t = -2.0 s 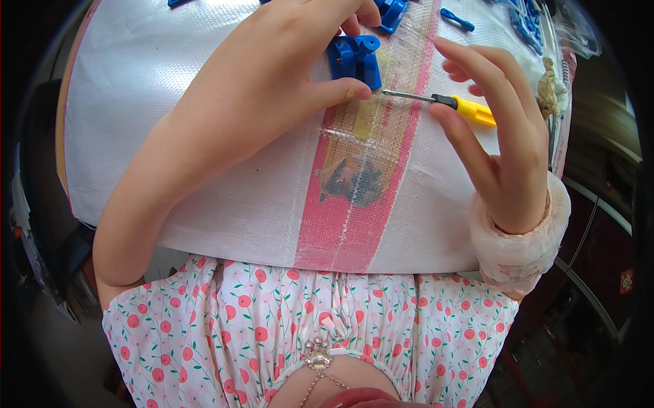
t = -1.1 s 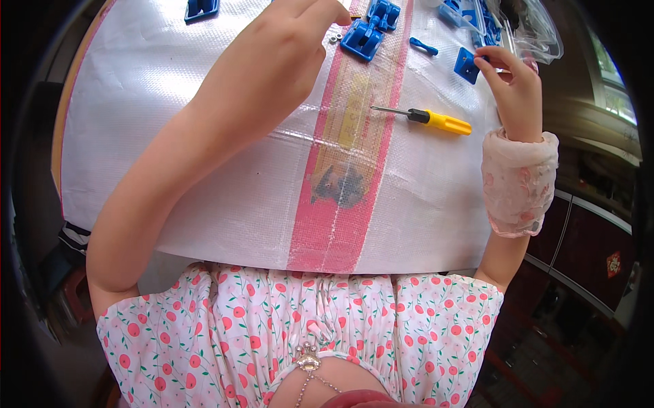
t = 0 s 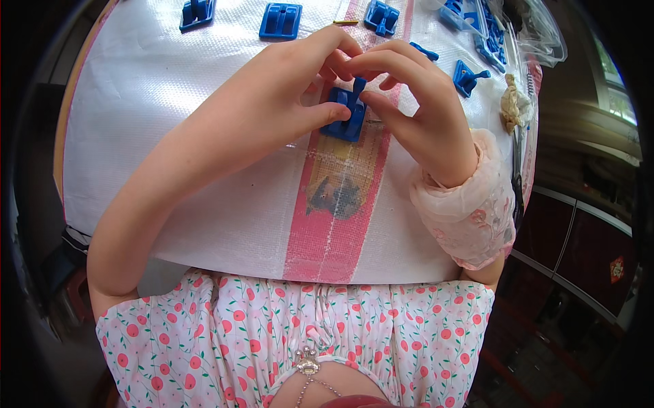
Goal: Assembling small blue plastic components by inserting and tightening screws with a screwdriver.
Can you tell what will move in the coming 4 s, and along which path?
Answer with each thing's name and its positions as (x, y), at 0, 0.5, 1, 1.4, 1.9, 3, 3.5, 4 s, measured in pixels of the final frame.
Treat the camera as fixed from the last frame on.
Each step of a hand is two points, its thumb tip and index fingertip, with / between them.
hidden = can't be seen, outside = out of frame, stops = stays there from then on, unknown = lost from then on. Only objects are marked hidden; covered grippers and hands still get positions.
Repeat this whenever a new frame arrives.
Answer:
blue plastic lever assembly: (345, 112) (349, 124) (344, 123) (344, 117) (344, 105) (331, 110) stops
yellow-handled screwdriver: (402, 134) (402, 134) (401, 126) (400, 122) (401, 118) (406, 130) (402, 135) (408, 131)
left hand: (348, 109)/(359, 66) (336, 128)/(338, 109) (322, 128)/(335, 109) (333, 120)/(333, 102) (338, 119)/(340, 84) (319, 119)/(321, 92) (307, 120)/(314, 96) (315, 120)/(321, 97)
right hand: (363, 101)/(340, 69) (434, 169)/(411, 129) (411, 147)/(403, 120) (405, 142)/(403, 116) (407, 136)/(405, 109) (411, 148)/(410, 122) (406, 153)/(406, 128) (414, 149)/(415, 124)

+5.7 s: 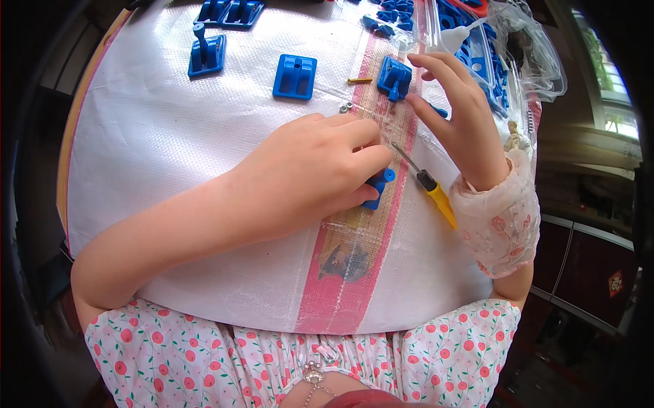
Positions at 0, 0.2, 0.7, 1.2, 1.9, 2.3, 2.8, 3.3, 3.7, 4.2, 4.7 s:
blue plastic lever assembly: (376, 189) (375, 191) (379, 192) (382, 192) (378, 202) (372, 197) (374, 198) (377, 196) (387, 199) (400, 194) (390, 182)
small silver nut: (343, 109) (343, 109) (343, 109) (343, 109) (343, 109) (343, 109) hidden hidden hidden (396, 188) (375, 188)
left hand: (362, 195)/(370, 168) (360, 194)/(368, 170) (364, 197)/(370, 171) (365, 193)/(375, 172) (364, 196)/(374, 174) (340, 104)/(359, 88) (329, 110)/(353, 97) (339, 127)/(358, 123) (362, 187)/(383, 183) (373, 184)/(386, 184) (361, 186)/(366, 179)
right hand: (411, 94)/(406, 64) (414, 91)/(410, 71) (410, 82)/(397, 66) (425, 92)/(411, 71) (385, 212)/(389, 183) (375, 209)/(385, 188) (389, 211)/(388, 193) (386, 218)/(390, 190) (393, 211)/(397, 182) (405, 209)/(408, 172) (404, 200)/(402, 171)

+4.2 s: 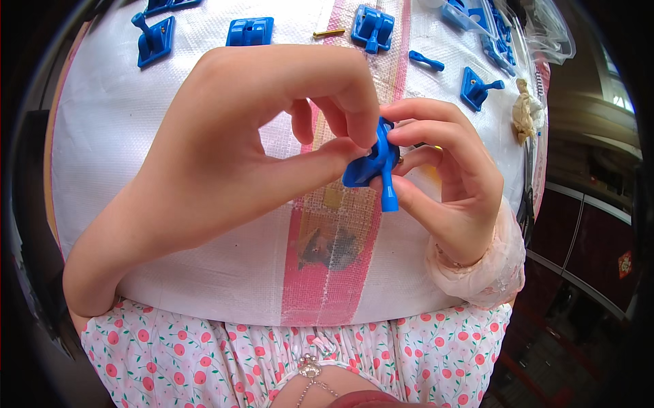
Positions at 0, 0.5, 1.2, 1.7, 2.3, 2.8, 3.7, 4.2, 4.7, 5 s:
blue plastic lever assembly: (375, 159) (366, 148) (365, 139) (361, 135) (360, 139) (362, 142) (375, 160) (383, 157) (381, 151) (383, 147)
small silver nut: (368, 152) (348, 155) hidden hidden (346, 139) hidden hidden hidden (384, 166) (385, 161)
brass screw: (400, 160) (398, 147) hidden hidden hidden hidden hidden hidden hidden hidden
left hand: (338, 149)/(348, 148) (329, 154)/(330, 145) (336, 155)/(324, 139) (332, 140)/(329, 120) (327, 148)/(325, 127) (347, 143)/(349, 120) (347, 151)/(353, 133) (357, 165)/(368, 105) (359, 170)/(378, 108) (355, 161)/(379, 99)
right hand: (388, 179)/(385, 132) (389, 169)/(379, 133) (396, 160)/(379, 124) (389, 157)/(371, 130) (386, 146)/(367, 120) (389, 150)/(372, 122) (383, 179)/(377, 148) (377, 194)/(387, 159) (376, 196)/(392, 155) (378, 190)/(391, 151)

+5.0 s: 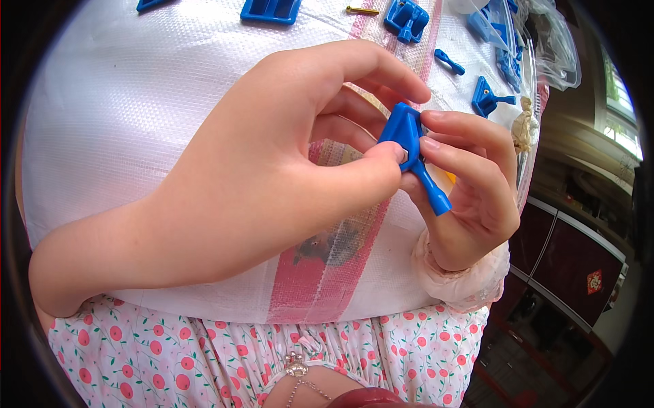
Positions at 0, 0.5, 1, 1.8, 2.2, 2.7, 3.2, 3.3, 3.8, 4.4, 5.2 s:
blue plastic lever assembly: (405, 142) (407, 139) (374, 128) (357, 120) (352, 116) (347, 94) (332, 82) (334, 77) (340, 80) (335, 81) (334, 82)
yellow-handled screwdriver: (450, 176) (450, 176) (450, 176) (450, 176) (450, 176) (450, 176) (444, 151) (450, 164) (429, 162) (415, 161) (420, 149)
small silver nut: (404, 156) (411, 136) hidden hidden hidden hidden hidden hidden hidden hidden hidden
brass screw: hidden hidden hidden (384, 138) (368, 138) (361, 120) (349, 101) (349, 95) (355, 95) (350, 95) (345, 93)
left hand: (380, 152)/(408, 93) (361, 163)/(405, 114) (343, 138)/(366, 115) (332, 122)/(339, 106) (319, 113)/(318, 108) (317, 96)/(303, 91) (329, 107)/(304, 83) (333, 102)/(304, 79) (335, 92)/(317, 82) (321, 96)/(302, 86) (329, 95)/(311, 83)
right hand: (386, 185)/(412, 147) (397, 168)/(421, 129) (381, 151)/(392, 125) (376, 153)/(382, 116) (385, 161)/(383, 121) (427, 153)/(435, 112) (422, 160)/(434, 127) (424, 172)/(434, 131) (427, 187)/(415, 137) (417, 182)/(403, 137) (418, 164)/(433, 139)

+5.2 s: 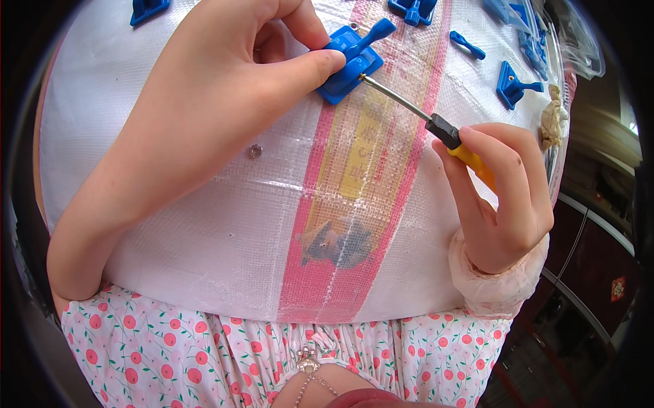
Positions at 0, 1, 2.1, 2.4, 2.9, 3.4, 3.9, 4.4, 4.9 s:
blue plastic lever assembly: (347, 64) (355, 76) (379, 99) (381, 104) (364, 87) (339, 79) (328, 107) (319, 120) (320, 121)
yellow-handled screwdriver: (446, 134) (438, 133) (430, 129) (438, 114) (451, 90) (578, 134) (441, 148) (435, 148) (436, 152)
brass screw: (362, 76) (376, 91) hidden hidden (388, 85) (362, 78) (354, 111) (344, 125) (344, 129)
left hand: (344, 78)/(323, 66) (329, 84)/(321, 63) (354, 102)/(343, 88) (343, 104)/(368, 92) (313, 84)/(345, 77) (292, 72)/(321, 72) (278, 107)/(301, 101) (267, 114)/(300, 112) (266, 116)/(302, 114)
right hand: (445, 153)/(460, 124) (428, 167)/(423, 106) (425, 162)/(417, 107) (431, 144)/(418, 97) (444, 111)/(426, 82) (552, 160)/(540, 73) (443, 162)/(433, 127) (443, 159)/(446, 132) (448, 173)/(449, 147)

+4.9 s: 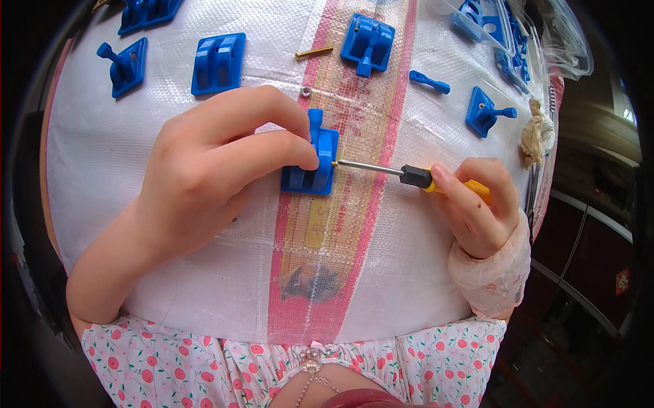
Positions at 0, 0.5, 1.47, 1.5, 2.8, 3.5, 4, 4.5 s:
yellow-handled screwdriver: (418, 177) (422, 178) (419, 177) (419, 178) (419, 183) (417, 195) (415, 195) (421, 192)
brass screw: (335, 163) (338, 160) (336, 157) (336, 158) (339, 163) (338, 176) (337, 177) (344, 173)
left hand: (267, 155)/(297, 156) (267, 150)/(297, 151) (284, 149)/(280, 158) (283, 149)/(280, 158) (281, 159)/(289, 166) (279, 166)/(292, 171) stops
right hand: (434, 192)/(430, 171) (437, 190)/(433, 177) (435, 198)/(433, 187) (436, 201)/(433, 189) (427, 202)/(442, 188) (424, 212)/(435, 187) (421, 216)/(440, 195) (424, 217)/(441, 191)

